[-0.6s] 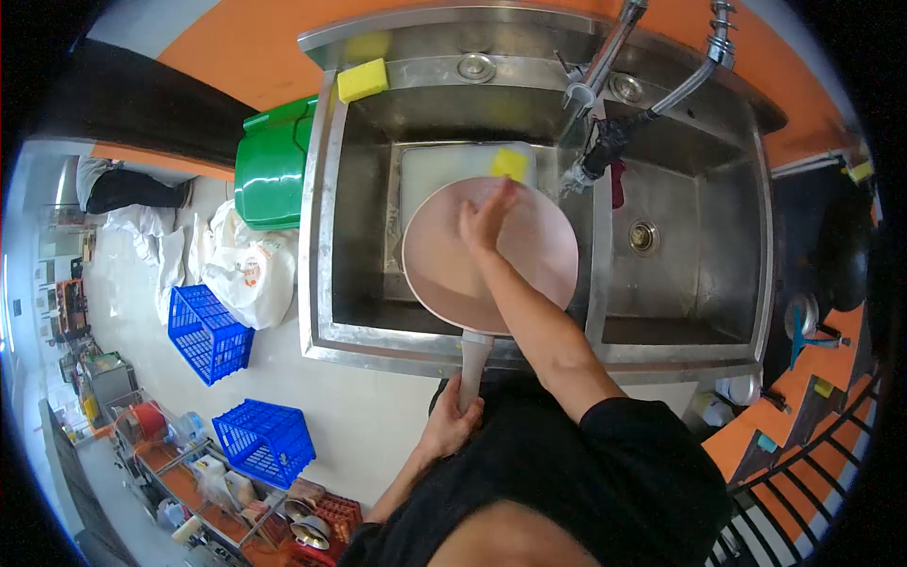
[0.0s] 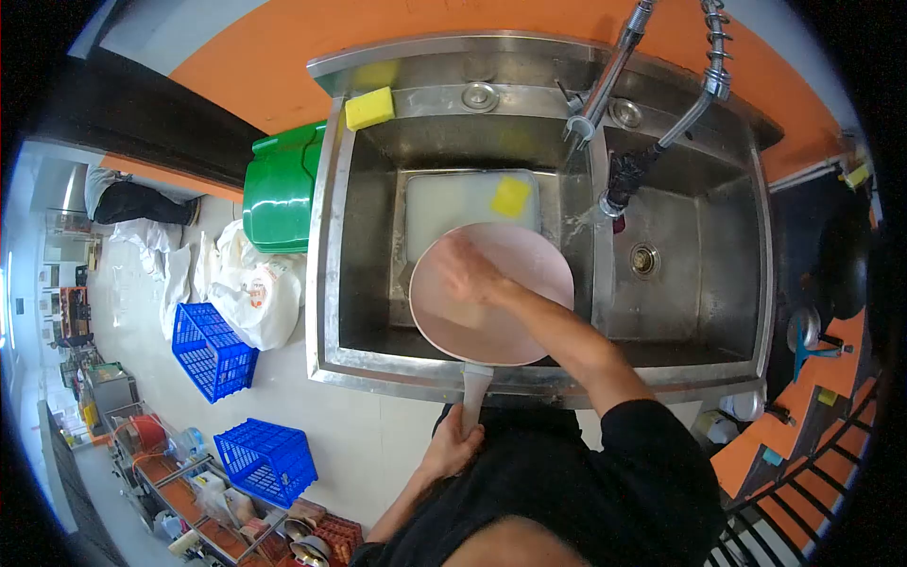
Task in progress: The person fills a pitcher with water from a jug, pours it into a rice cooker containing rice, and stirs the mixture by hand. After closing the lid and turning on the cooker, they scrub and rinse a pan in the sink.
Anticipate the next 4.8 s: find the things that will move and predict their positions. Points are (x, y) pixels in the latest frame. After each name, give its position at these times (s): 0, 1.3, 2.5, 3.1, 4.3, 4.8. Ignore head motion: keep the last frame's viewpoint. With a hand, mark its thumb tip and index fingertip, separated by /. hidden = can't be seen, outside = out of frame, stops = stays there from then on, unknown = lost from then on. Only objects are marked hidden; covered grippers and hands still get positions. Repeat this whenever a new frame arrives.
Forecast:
pink frying pan: (490, 296) (503, 292) (454, 240) (400, 227) (265, 330) (157, 373)
left hand: (481, 425)/(465, 405) (480, 416)/(466, 390) (443, 386)/(430, 361) (389, 372)/(371, 344) (344, 463)/(328, 442) (241, 451)/(227, 426)
right hand: (448, 275)/(448, 241) (476, 305)/(486, 274) (456, 302)/(459, 276) (605, 199)/(649, 181) (507, 255)/(526, 221) (421, 258)/(430, 248)

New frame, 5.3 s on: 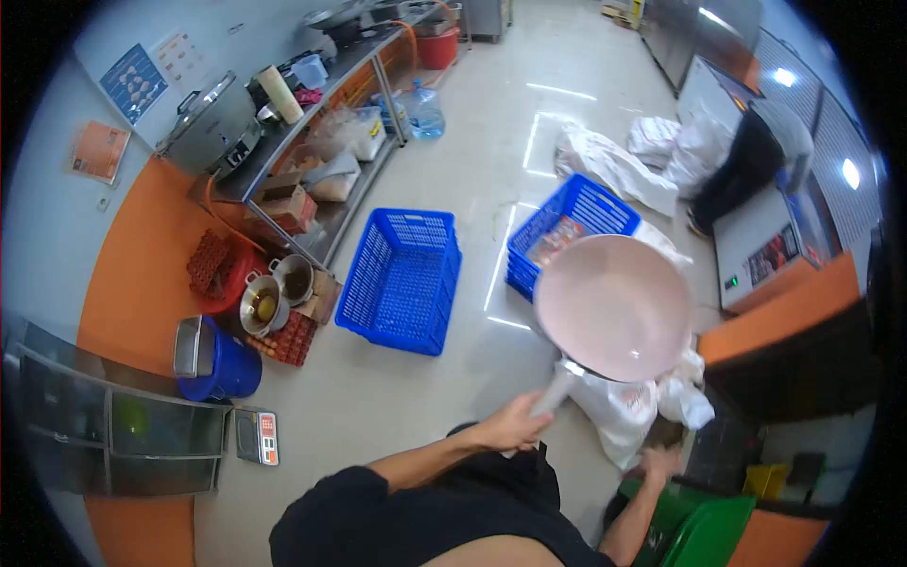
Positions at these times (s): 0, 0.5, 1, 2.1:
pink frying pan: (612, 310) (392, 113) (348, 5) (293, 36)
left hand: (552, 416)/(558, 397) (401, 160)/(401, 160) (357, 27)/(358, 29) (301, 40)/(304, 44)
right hand: (648, 450)/(668, 441) (526, 231)/(526, 234) (507, 123)/(508, 127) (395, 86)/(393, 89)

